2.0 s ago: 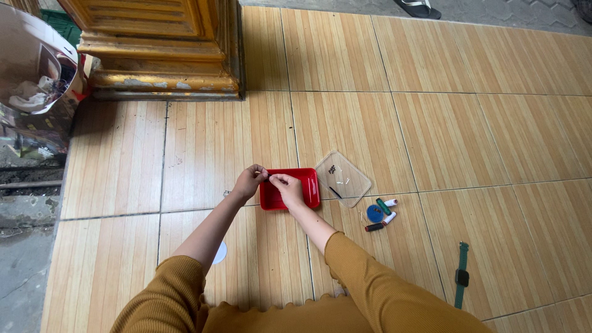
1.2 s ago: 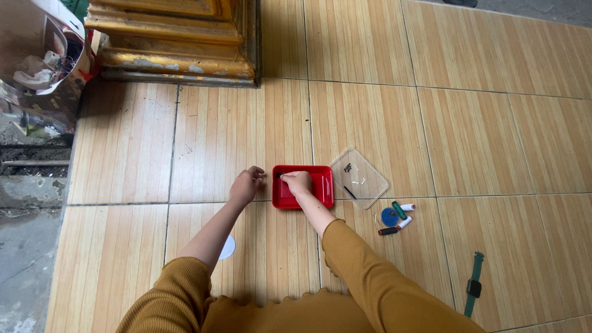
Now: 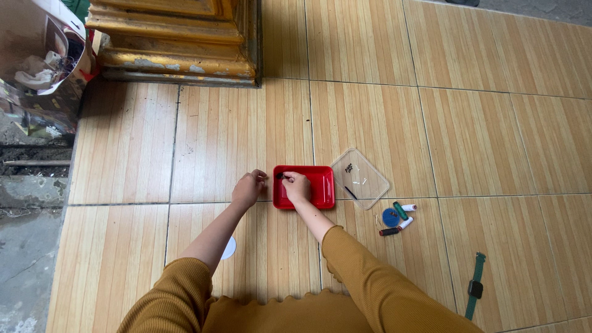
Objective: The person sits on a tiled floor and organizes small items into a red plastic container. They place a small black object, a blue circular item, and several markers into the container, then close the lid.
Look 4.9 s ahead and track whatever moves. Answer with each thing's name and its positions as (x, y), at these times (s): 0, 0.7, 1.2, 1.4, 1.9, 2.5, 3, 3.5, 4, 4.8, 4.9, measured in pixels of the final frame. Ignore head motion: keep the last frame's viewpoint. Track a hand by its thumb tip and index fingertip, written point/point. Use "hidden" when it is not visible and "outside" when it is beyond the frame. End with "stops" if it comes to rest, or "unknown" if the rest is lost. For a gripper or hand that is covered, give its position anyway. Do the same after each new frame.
left hand: (260, 183)/(262, 176) (277, 186)/(269, 177) stops

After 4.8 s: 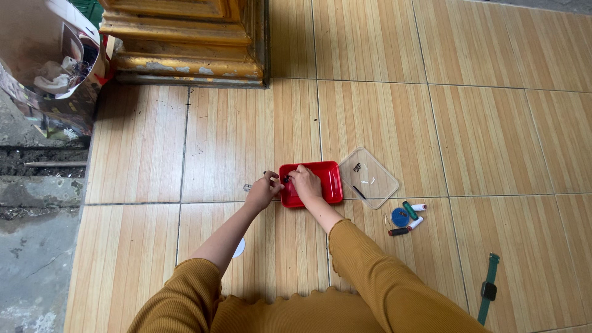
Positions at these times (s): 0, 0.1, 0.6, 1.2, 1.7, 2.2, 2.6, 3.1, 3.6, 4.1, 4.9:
left hand: (283, 186)/(275, 178) (282, 186)/(275, 178) (282, 187)/(275, 178) (283, 186)/(276, 177) (282, 186)/(275, 178) (282, 186)/(275, 178) (282, 186)/(275, 178) (283, 187)/(275, 178) (283, 186)/(276, 178) (261, 174)/(257, 170) (265, 174)/(261, 169)
right hand: (292, 179)/(291, 175) (291, 179)/(291, 175) (290, 179)/(291, 177) (287, 182)/(288, 179) (290, 179)/(291, 181) (289, 181)/(290, 182) (289, 190)/(290, 184) (289, 180)/(289, 174) (288, 180)/(291, 174) (291, 181)/(293, 173) (295, 184)/(300, 173)

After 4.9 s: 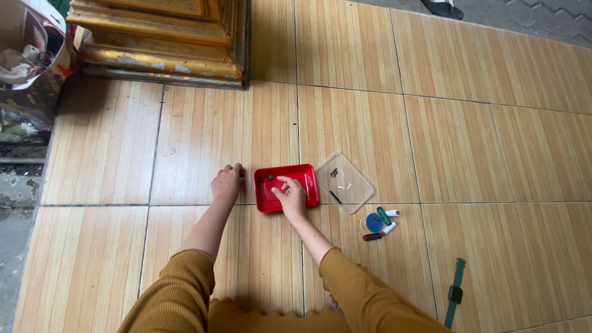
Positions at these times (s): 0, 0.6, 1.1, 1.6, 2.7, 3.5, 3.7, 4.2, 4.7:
small black button: (241, 171) (241, 175) (237, 175) (261, 176) (269, 180) hidden hidden hidden hidden
left hand: (242, 179)/(238, 173) (240, 183)/(235, 177) (235, 181)/(232, 177) (260, 174)/(256, 175) (262, 201)/(264, 194) stops
right hand: (273, 189)/(278, 179) (279, 190)/(283, 179) (281, 190)/(284, 181) (277, 187)/(279, 181) (272, 180)/(272, 180) (270, 177)/(270, 176) (268, 179)/(269, 176) (268, 180)/(272, 177) (270, 183)/(271, 180)

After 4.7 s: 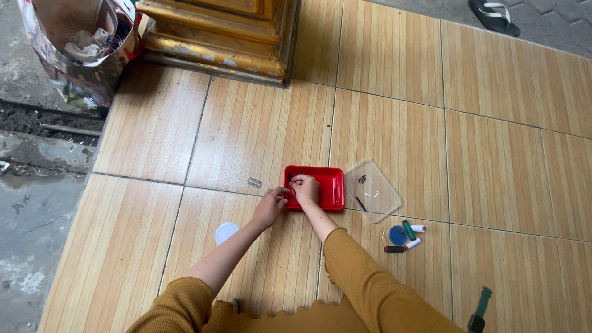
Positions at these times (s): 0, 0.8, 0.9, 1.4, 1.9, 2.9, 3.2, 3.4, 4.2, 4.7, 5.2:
small metal razor blade: (254, 183) (254, 183) (254, 183) (254, 183) (254, 183) (254, 183) (257, 191) (257, 190) (281, 186) (302, 181) (305, 187)
left hand: (285, 200)/(287, 191) (285, 202)/(286, 192) (285, 202)/(287, 192) (284, 200)/(286, 190) (287, 192)/(290, 180) (255, 192)/(256, 179) (256, 196)/(256, 185) (254, 192)/(257, 185) (282, 190)/(274, 182) (301, 186)/(293, 179) (287, 189)/(279, 181)
right hand: (292, 183)/(293, 180) (297, 181)/(300, 178) (297, 182)/(299, 178) (304, 184)/(306, 180) (347, 180)/(347, 176) (420, 213)/(419, 205) (415, 211)/(417, 204) (414, 213)/(416, 207) (337, 191)/(336, 185) (308, 188)/(308, 185) (305, 186)/(307, 185)

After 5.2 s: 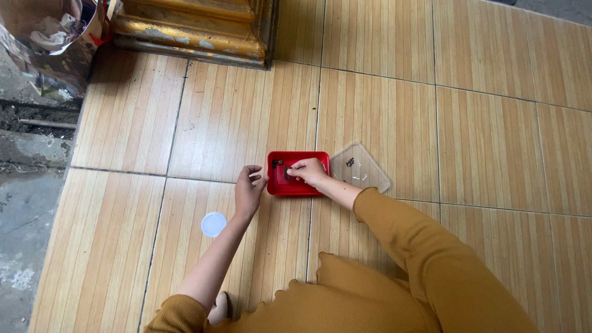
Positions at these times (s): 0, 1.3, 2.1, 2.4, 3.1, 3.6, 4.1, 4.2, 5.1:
small metal razor blade: (289, 174) (290, 186) stops
blue round needle case: (386, 221) (386, 221) (386, 221) (387, 218) (385, 219) (389, 216) (359, 183) (350, 176) (346, 157)
left hand: (267, 176)/(259, 168) (276, 185)/(271, 174) (324, 178)/(319, 166) (328, 181)/(323, 170) (325, 184)/(320, 173) (325, 184)/(319, 172) (346, 191)/(343, 175) (354, 188)/(353, 172) (346, 164)/(349, 162)
right hand: (289, 173)/(291, 171) (315, 166)/(313, 160) (388, 198)/(387, 189) (397, 219)/(391, 210) (389, 212)/(387, 203) (396, 226)/(391, 205) (367, 183)/(364, 178) (362, 174)/(357, 173) (381, 211)/(382, 211)

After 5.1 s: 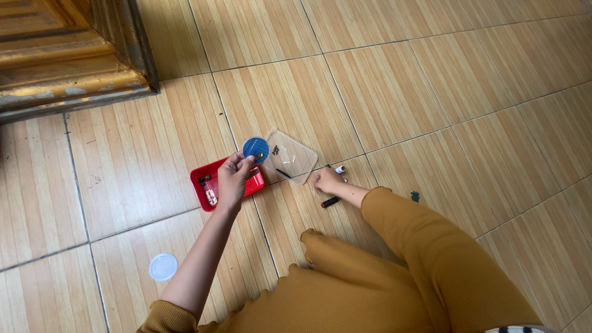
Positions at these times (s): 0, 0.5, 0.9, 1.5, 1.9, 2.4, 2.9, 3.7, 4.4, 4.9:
blue round needle case: (255, 150) (254, 155) (256, 156) (252, 158) (253, 164) (247, 171) (238, 172) stops
thin sewing needle: hidden (317, 193) (313, 192) (300, 197) (274, 201) (270, 204) (270, 206) (270, 210) stops
left hand: (250, 157)/(253, 154) (250, 161)/(252, 156) (252, 162)/(255, 159) (247, 163)/(250, 159) (248, 170)/(252, 168) (241, 177)/(244, 176) (233, 178)/(236, 176) stops
right hand: (313, 185)/(314, 185) (320, 194)/(323, 192) (313, 195)/(316, 193) (310, 196)/(310, 195) (279, 200)/(283, 200) (275, 202)/(277, 204) (279, 206)/(275, 197) (280, 226)/(272, 204) stops

